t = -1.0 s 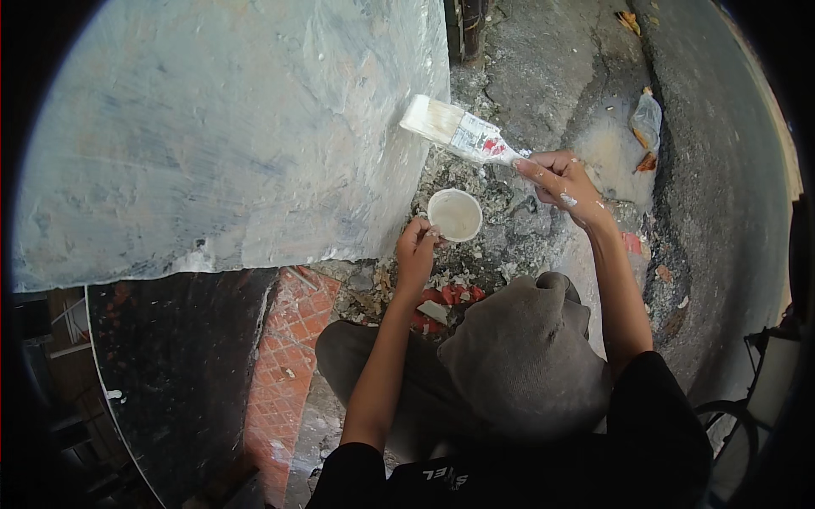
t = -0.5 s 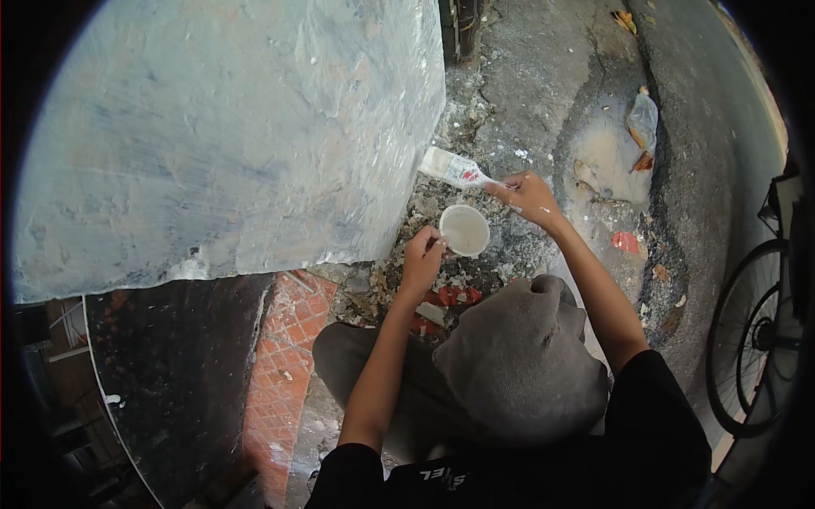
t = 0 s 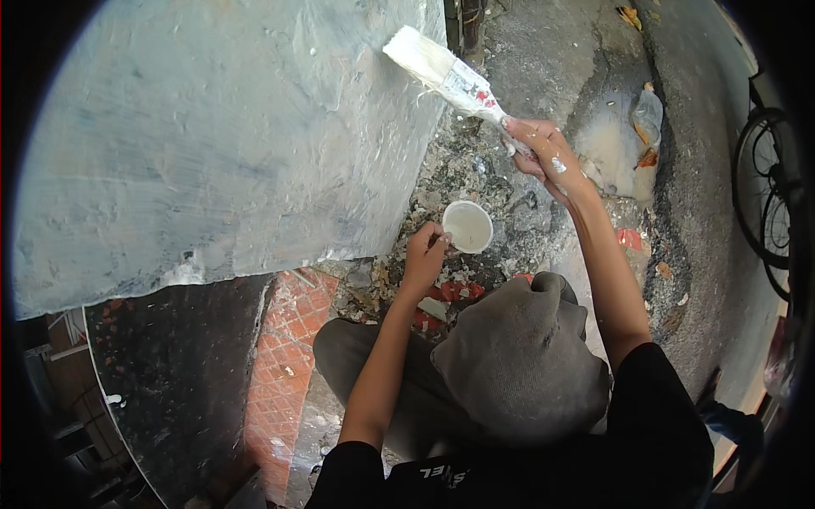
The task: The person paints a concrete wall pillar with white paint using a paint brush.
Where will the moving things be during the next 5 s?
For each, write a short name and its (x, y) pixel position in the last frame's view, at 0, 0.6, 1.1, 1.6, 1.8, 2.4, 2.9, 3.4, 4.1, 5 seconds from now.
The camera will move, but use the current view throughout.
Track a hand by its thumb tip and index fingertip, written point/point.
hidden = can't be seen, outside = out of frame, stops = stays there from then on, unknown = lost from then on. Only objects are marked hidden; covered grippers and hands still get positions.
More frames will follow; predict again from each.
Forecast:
white paint brush: (453, 80) (488, 62) (464, 151) (428, 172) (446, 190) (408, 188) (462, 183) (403, 222) (415, 221) (412, 221)
small plastic paint cup: (467, 227) (468, 231) (470, 236) (479, 238) (486, 236) (484, 245) (485, 242) (481, 227) stops
left hand: (447, 235)/(446, 241) (449, 237)/(446, 244) (451, 241)/(447, 247) (458, 242)/(456, 246) (467, 241)/(461, 244) (464, 243)/(457, 247) (467, 247)/(462, 250) (457, 253)/(457, 251) stops
right hand: (502, 130)/(499, 154) (528, 100)/(526, 126) (496, 163)/(511, 185) (464, 195)/(472, 214) (483, 211)/(498, 218) (456, 214)/(467, 220) (499, 226)/(500, 194) (448, 250)/(439, 223) (455, 251)/(450, 225) (453, 248)/(449, 225)

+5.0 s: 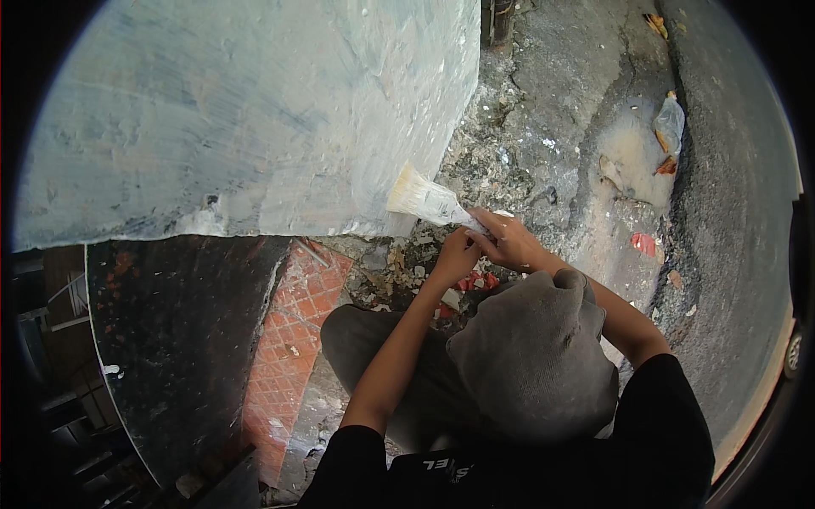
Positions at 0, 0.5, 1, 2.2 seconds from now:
white paint brush: (436, 204) (417, 197) (438, 198) (452, 213)
small plastic paint cup: (503, 215) hidden hidden (490, 238)
right hand: (475, 235)/(472, 211) (459, 236)/(456, 205) (480, 234)/(477, 206) (486, 227)/(500, 219)

